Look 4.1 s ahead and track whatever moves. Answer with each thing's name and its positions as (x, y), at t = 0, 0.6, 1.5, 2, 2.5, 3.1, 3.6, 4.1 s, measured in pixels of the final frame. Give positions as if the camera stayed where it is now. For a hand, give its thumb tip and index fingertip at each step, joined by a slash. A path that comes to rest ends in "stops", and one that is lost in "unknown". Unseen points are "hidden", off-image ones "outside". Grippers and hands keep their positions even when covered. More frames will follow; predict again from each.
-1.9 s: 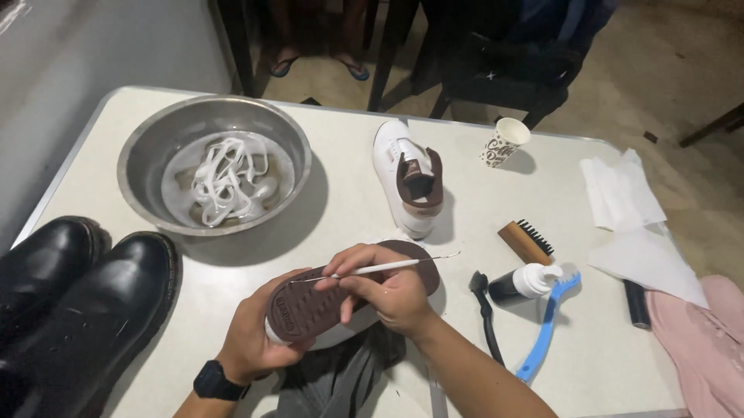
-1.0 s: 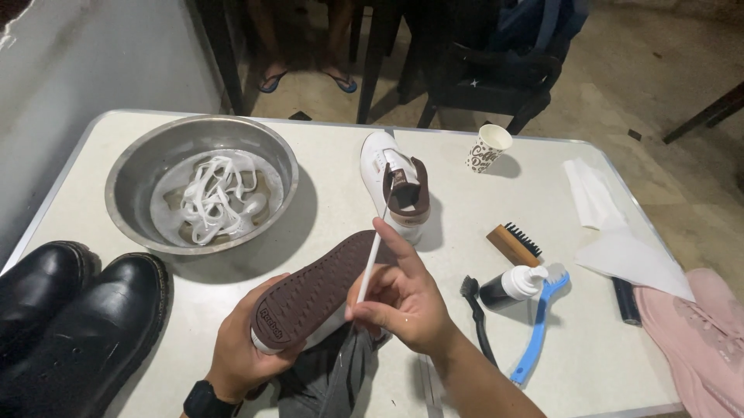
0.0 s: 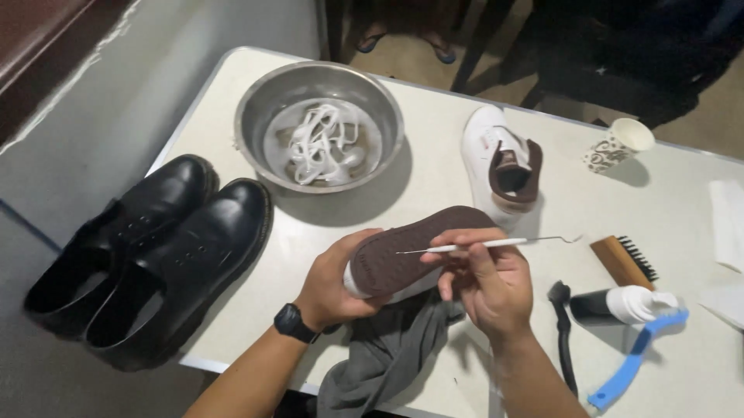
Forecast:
white double-ended metal pick: (479, 245) (480, 291) (466, 328) (481, 321) (476, 356) (458, 327) (437, 343) (473, 286)
right hand: (476, 244)/(456, 242) (425, 283)/(425, 280) (428, 308)/(414, 305) (437, 304)/(426, 301) (448, 349)/(431, 345) (415, 308)/(405, 300) (401, 318)/(391, 307) (424, 278)/(422, 279)

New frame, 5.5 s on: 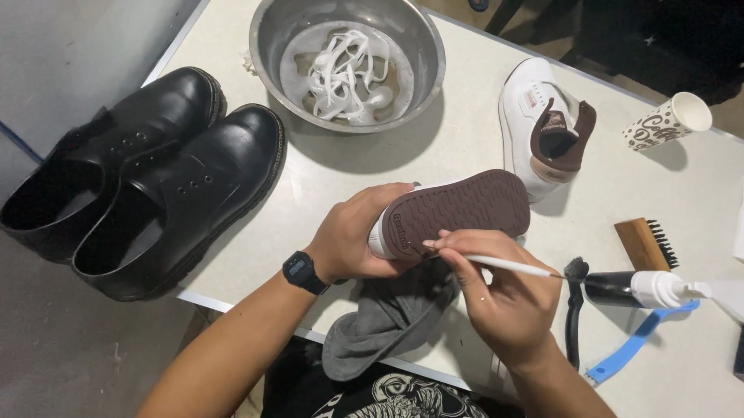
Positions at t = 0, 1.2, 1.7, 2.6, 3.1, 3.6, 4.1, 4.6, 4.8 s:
white sneaker with brown sole: (451, 216) (451, 217) (450, 217) (452, 215) (457, 217) (466, 230) stops
white double-ended metal pick: (507, 265) (472, 248) (491, 250) (542, 272) (558, 340) (557, 294) (513, 270) (502, 274) (502, 272)
left hand: (416, 260)/(411, 192) (416, 263)/(412, 193) (414, 262)/(410, 193) (414, 257)/(411, 190) (417, 256)/(414, 191) (414, 273)/(423, 210) (419, 279)/(427, 208) stops
right hand: (447, 247)/(444, 250) (430, 247)/(438, 250) (442, 245)/(437, 252) (478, 266)/(478, 271) (511, 329)/(507, 332) (479, 274)/(484, 267) (447, 255)/(450, 258) (440, 257)/(442, 260) (441, 256)/(443, 261)

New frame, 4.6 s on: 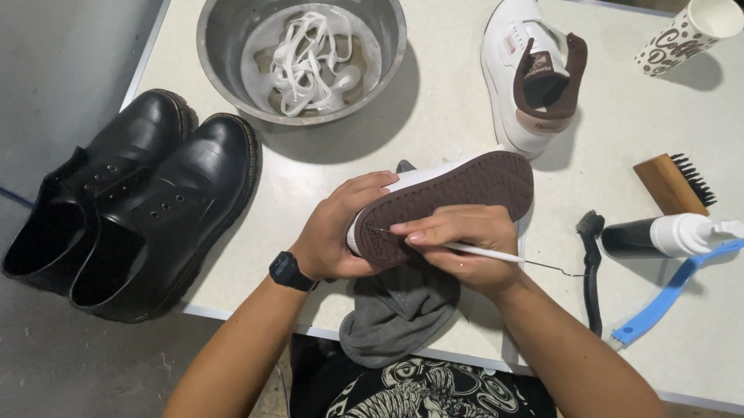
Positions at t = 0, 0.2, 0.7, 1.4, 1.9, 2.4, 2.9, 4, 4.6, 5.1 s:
white double-ended metal pick: (475, 250) (474, 249) (479, 248) (483, 247) (486, 245) (486, 246) (484, 250) (487, 251) (488, 248) (474, 289)
right hand: (408, 241)/(409, 245) (408, 240)/(409, 246) (411, 243)/(414, 249) (413, 249)/(417, 250) (415, 246)/(419, 249) (414, 250)/(417, 252) (419, 261)/(417, 257) (417, 264)/(416, 260) (423, 266)/(421, 260) (410, 270)/(405, 269)

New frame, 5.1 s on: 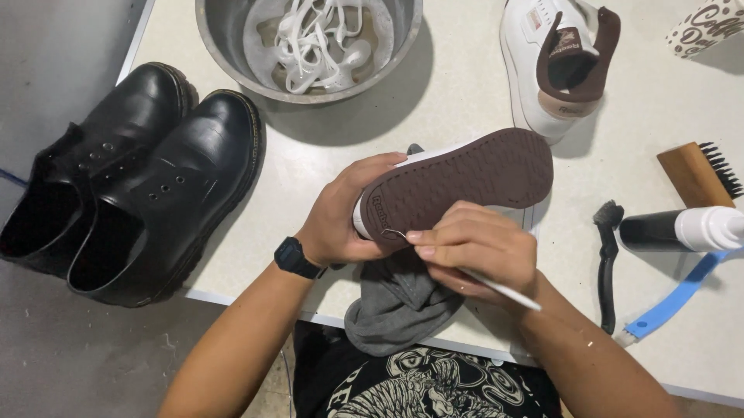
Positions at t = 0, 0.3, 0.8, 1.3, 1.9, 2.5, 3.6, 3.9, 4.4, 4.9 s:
white double-ended metal pick: (488, 282) (500, 287) (476, 334) (476, 313) (478, 324) (502, 308) (485, 314) (513, 303) (517, 275) (511, 230)
right hand: (420, 260)/(414, 259) (427, 263)/(422, 258) (417, 278)/(414, 272) (415, 266)/(413, 250) (413, 255)/(415, 263) (423, 252)/(429, 264) (418, 257)/(422, 265) (431, 251)/(438, 261) (427, 243)/(438, 251) (437, 217)/(443, 223)

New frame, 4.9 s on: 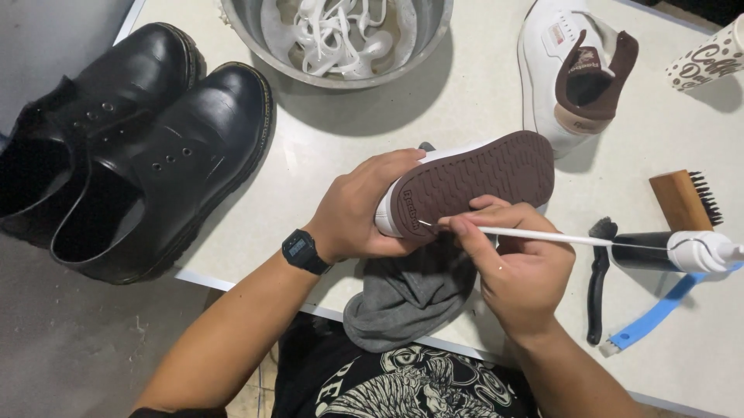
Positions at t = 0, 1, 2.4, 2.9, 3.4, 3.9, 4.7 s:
white double-ended metal pick: (535, 235) (538, 293) (533, 280) (522, 279) (537, 270) (537, 267) (538, 261)
right hand: (460, 216)/(466, 222) (456, 264)/(460, 262) (458, 260)/(459, 257) (451, 256)/(456, 252) (453, 247)/(456, 247) (456, 247)/(458, 249) (455, 245)/(459, 243)

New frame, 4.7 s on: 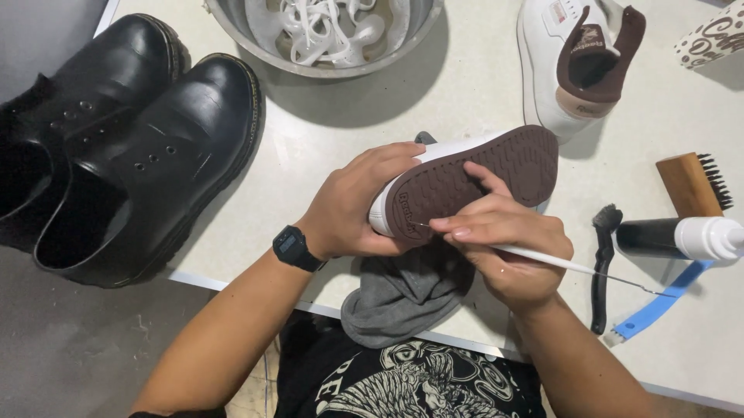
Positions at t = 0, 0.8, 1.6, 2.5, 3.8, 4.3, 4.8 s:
white sneaker with brown sole: (465, 185) (472, 190) (481, 184) (465, 182) stops
white double-ended metal pick: (538, 257) (531, 262) (501, 252) (489, 229) (518, 193) (512, 177) (510, 174)
left hand: (422, 239)/(420, 164) (421, 239)/(423, 169) (416, 238)/(417, 162) (404, 229)/(410, 154) (421, 243)/(415, 158) stops
right hand: (452, 242)/(455, 239) (449, 227)/(439, 226) (438, 235)/(438, 235) (429, 215)/(438, 209) (467, 192)/(460, 186) (463, 183)/(470, 177) (462, 178)/(466, 176)

